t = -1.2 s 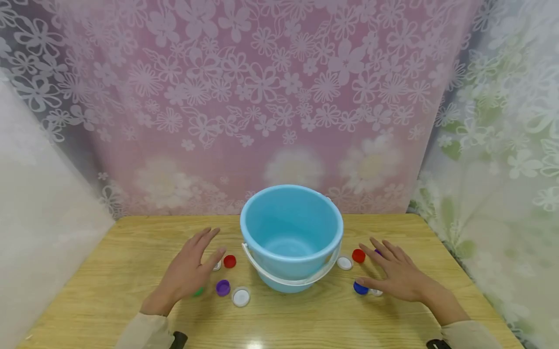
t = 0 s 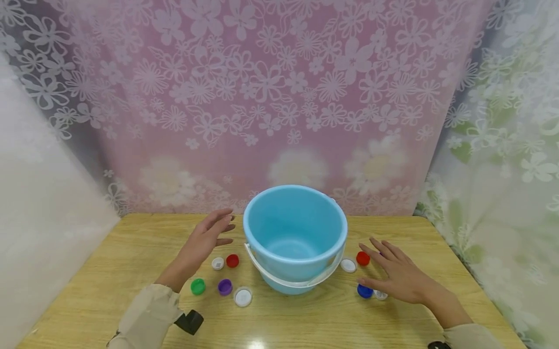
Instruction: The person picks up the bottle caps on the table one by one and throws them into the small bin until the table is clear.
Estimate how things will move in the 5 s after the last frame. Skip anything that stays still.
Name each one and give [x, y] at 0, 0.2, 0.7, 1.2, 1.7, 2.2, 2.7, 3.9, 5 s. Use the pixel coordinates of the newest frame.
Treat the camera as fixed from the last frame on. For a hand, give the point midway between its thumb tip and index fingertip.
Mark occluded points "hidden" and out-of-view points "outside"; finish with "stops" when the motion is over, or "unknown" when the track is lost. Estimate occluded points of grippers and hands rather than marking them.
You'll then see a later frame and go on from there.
left hand: [238, 213] [239, 211] [249, 211] [255, 210] [257, 212] [257, 211] [256, 212] stops

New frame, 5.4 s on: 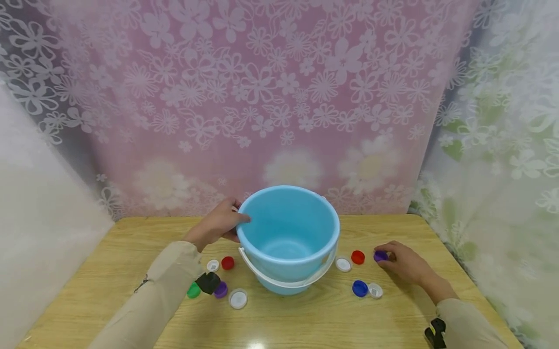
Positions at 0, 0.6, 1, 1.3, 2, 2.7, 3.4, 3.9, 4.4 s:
purple bottle cap: [380, 256] [381, 256] [381, 256] [385, 253] [387, 237] [386, 226] [376, 203] [358, 199] [333, 198]
right hand: [382, 257] [381, 257] [383, 257] [385, 254] [387, 236] [387, 225] [377, 204] [361, 200] [337, 201]

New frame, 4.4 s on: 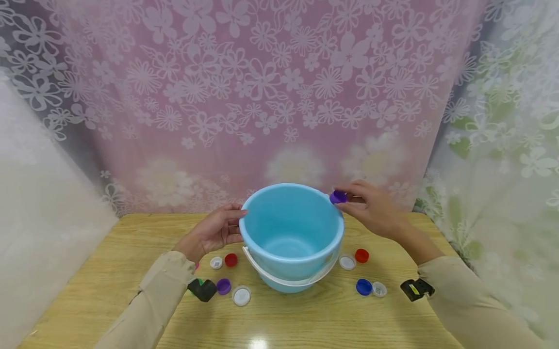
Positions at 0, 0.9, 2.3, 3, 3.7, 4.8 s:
purple bottle cap: [338, 197] [309, 204] [298, 215] [295, 232] [282, 239] [282, 239]
right hand: [341, 200] [314, 206] [300, 216] [300, 219] [301, 217] [310, 198]

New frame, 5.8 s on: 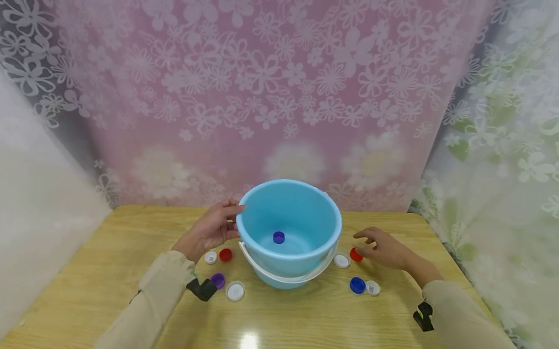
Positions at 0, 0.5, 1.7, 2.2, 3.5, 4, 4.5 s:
red bottle cap: [355, 254] [355, 254] [357, 251] [361, 244] [352, 189] [322, 190] [305, 198]
right hand: [360, 242] [359, 251] [359, 253] [364, 244] [356, 191] [325, 194] [308, 201]

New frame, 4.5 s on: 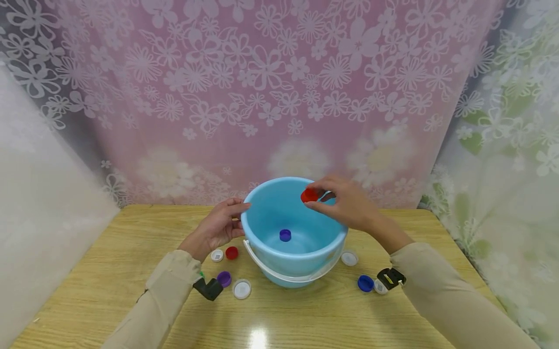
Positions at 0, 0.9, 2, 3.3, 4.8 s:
red bottle cap: [309, 196] [302, 212] [303, 225] [303, 240] [303, 240]
right hand: [313, 199] [305, 215] [305, 228] [310, 208] [378, 287]

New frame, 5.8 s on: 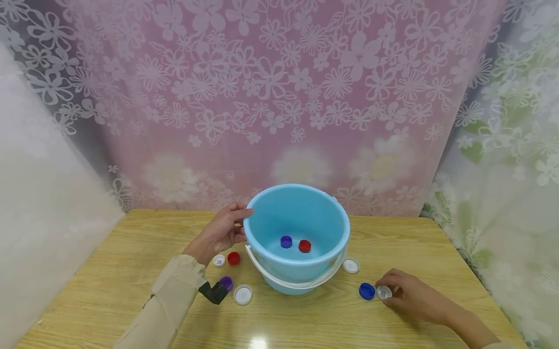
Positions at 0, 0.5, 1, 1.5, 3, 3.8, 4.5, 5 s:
translucent white bottle cap: [383, 292] [387, 260] [377, 229] [357, 197] [300, 212] [301, 220] [287, 253] [287, 253]
right hand: [382, 292] [386, 259] [379, 227] [361, 198] [302, 213] [303, 221] [302, 220] [309, 205]

